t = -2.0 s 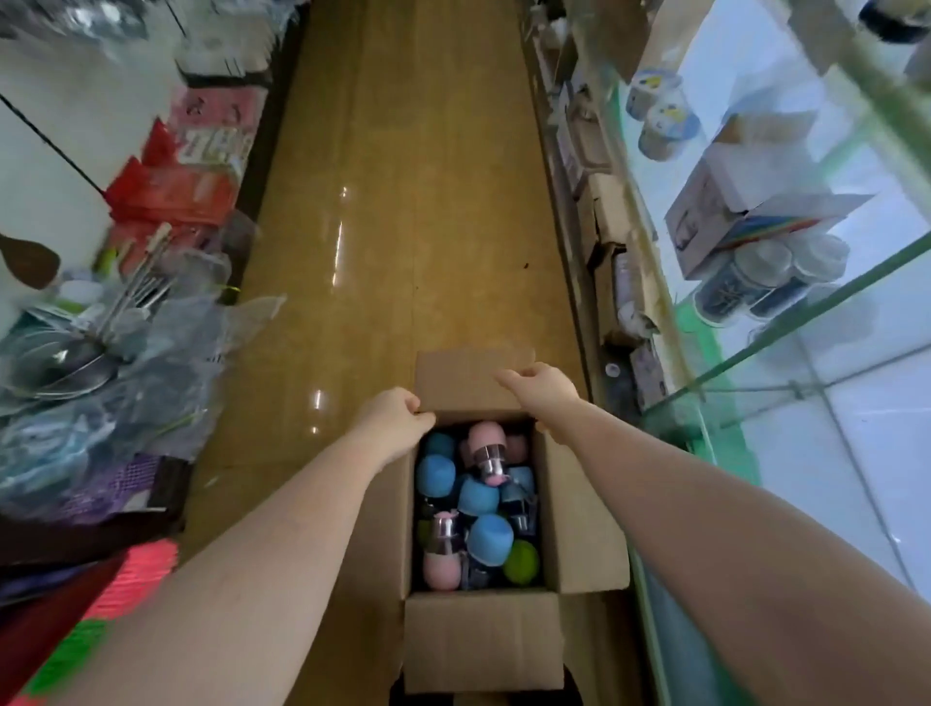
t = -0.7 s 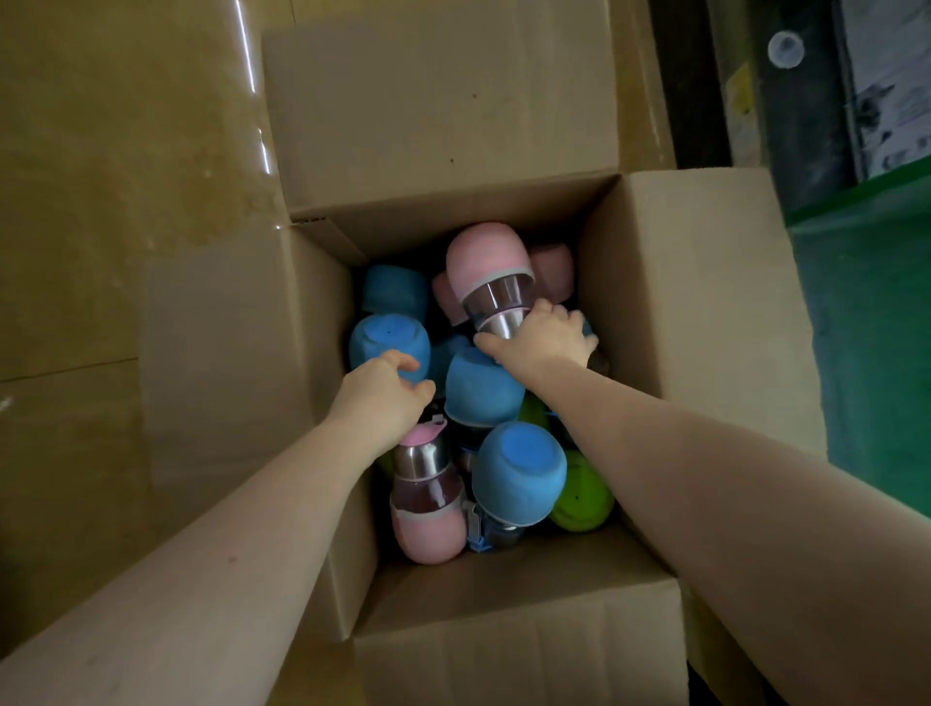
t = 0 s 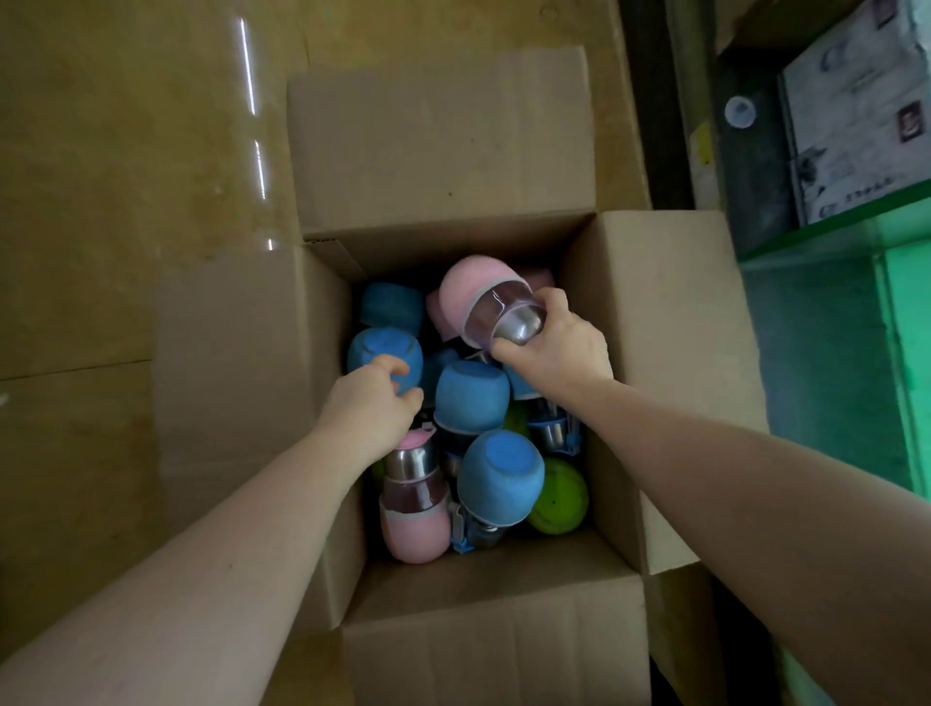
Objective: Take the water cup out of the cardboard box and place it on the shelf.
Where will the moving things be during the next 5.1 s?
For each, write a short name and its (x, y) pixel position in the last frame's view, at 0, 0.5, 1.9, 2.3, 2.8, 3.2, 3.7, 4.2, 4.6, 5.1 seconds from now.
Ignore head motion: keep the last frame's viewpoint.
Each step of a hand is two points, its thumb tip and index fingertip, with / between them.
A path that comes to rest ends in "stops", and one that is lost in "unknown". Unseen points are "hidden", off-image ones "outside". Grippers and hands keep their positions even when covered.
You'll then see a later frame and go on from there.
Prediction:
pink-sleeved glass cup with steel lid: (496, 307) (461, 375) hidden hidden hidden hidden hidden hidden hidden hidden
left hand: (418, 385)/(403, 362) (467, 434)/(428, 302) unknown
right hand: (494, 339)/(531, 301) (469, 327)/(485, 327) unknown

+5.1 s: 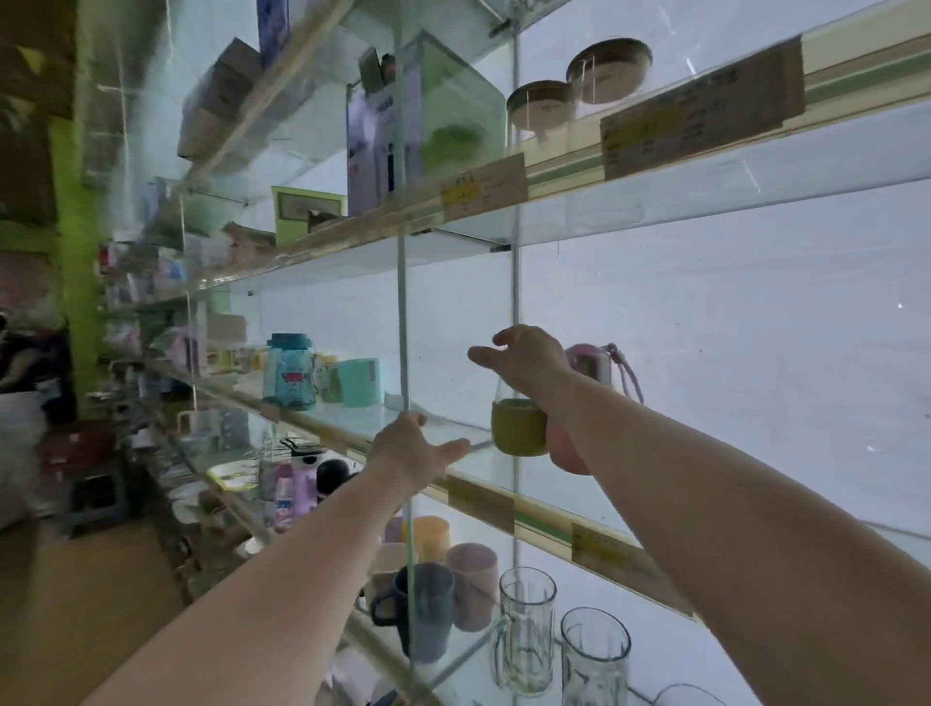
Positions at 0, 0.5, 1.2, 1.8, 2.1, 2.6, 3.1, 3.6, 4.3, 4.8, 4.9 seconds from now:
left hand: (470, 434)/(426, 413) outside/(114, 694) outside outside outside outside outside outside outside outside/(131, 664) (151, 664)/(136, 601)
right hand: (469, 345)/(493, 337) (193, 564)/(211, 603) outside outside outside outside outside outside outside outside outside

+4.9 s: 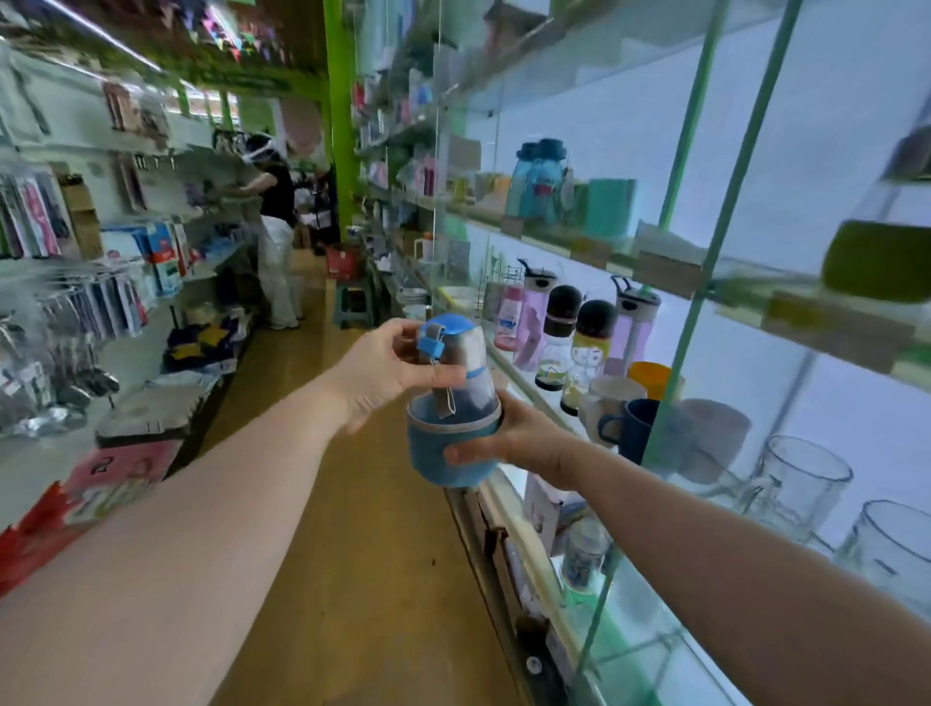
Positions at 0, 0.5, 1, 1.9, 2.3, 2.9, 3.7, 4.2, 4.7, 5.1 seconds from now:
blue-sleeved glass cup with steel lid: (452, 402) (491, 259) (810, 126) outside outside outside stops
left hand: (467, 376)/(449, 329) (514, 214)/(505, 166) (889, 27)/outside outside outside outside (657, 272)/(646, 255) (505, 373)/(508, 367) (363, 645)/(359, 635) outside
right hand: (447, 468)/(446, 416) (476, 325)/(473, 275) (766, 201)/(801, 160) outside outside outside outside (611, 316)/(617, 306) (411, 598)/(417, 603) outside

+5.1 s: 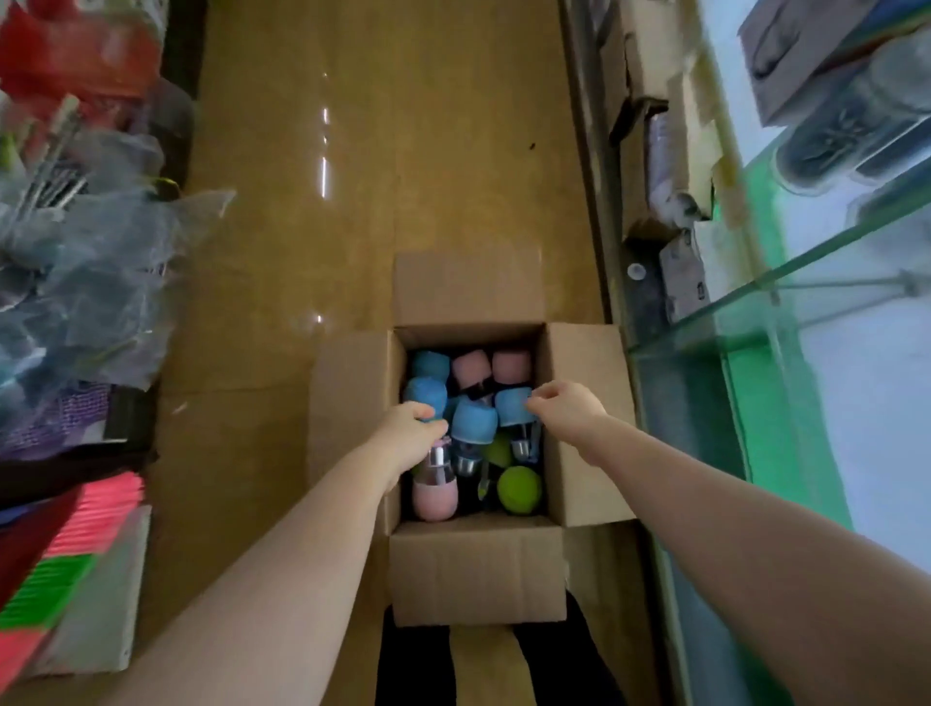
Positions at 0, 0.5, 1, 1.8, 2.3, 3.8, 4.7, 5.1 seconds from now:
pink-sleeved glass cup with steel lid: (435, 480) (435, 480) (436, 483) (451, 410) (451, 94) hidden hidden hidden
left hand: (446, 420)/(434, 405) (437, 481)/(424, 479) (441, 502)/(413, 488) (472, 449)/(432, 413) (532, 207)/(420, 126) unknown
right hand: (528, 400)/(526, 404) (450, 453)/(464, 442) (412, 458)/(434, 440) (431, 385)/(454, 375) outside unknown

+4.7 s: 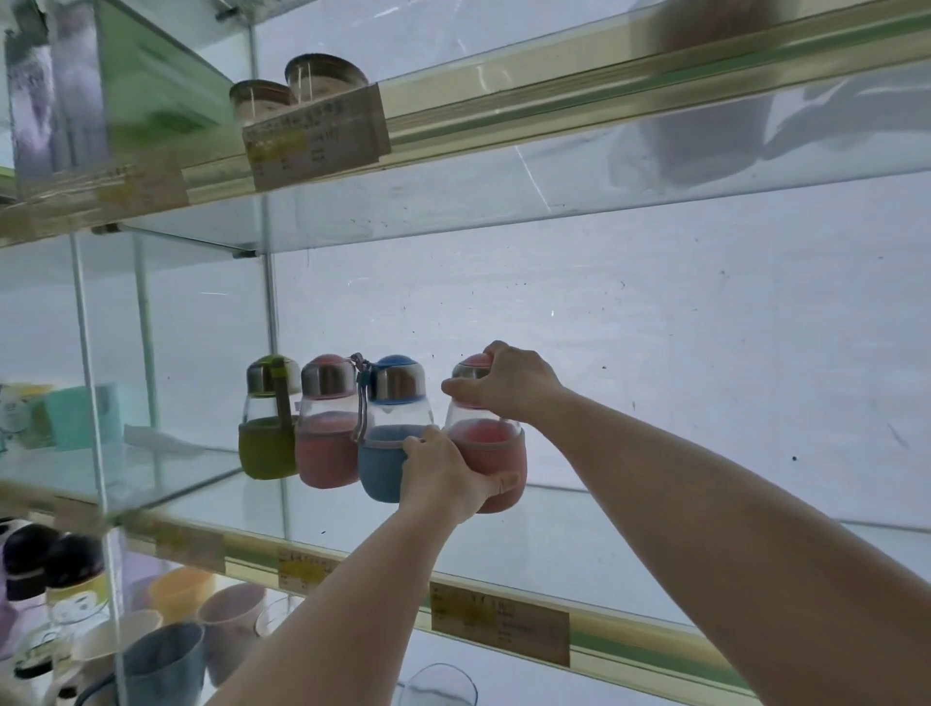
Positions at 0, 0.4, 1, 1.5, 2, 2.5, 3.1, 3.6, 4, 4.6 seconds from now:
pink-sleeved glass cup with steel lid: (484, 434) (481, 433) (469, 447) stops
left hand: (516, 471)/(441, 425) (510, 469)/(441, 425) (229, 508)/(196, 491) outside outside outside unknown
right hand: (446, 380)/(481, 360) (448, 378)/(481, 356) (264, 360)/(293, 388) outside outside outside outside outside outside outside

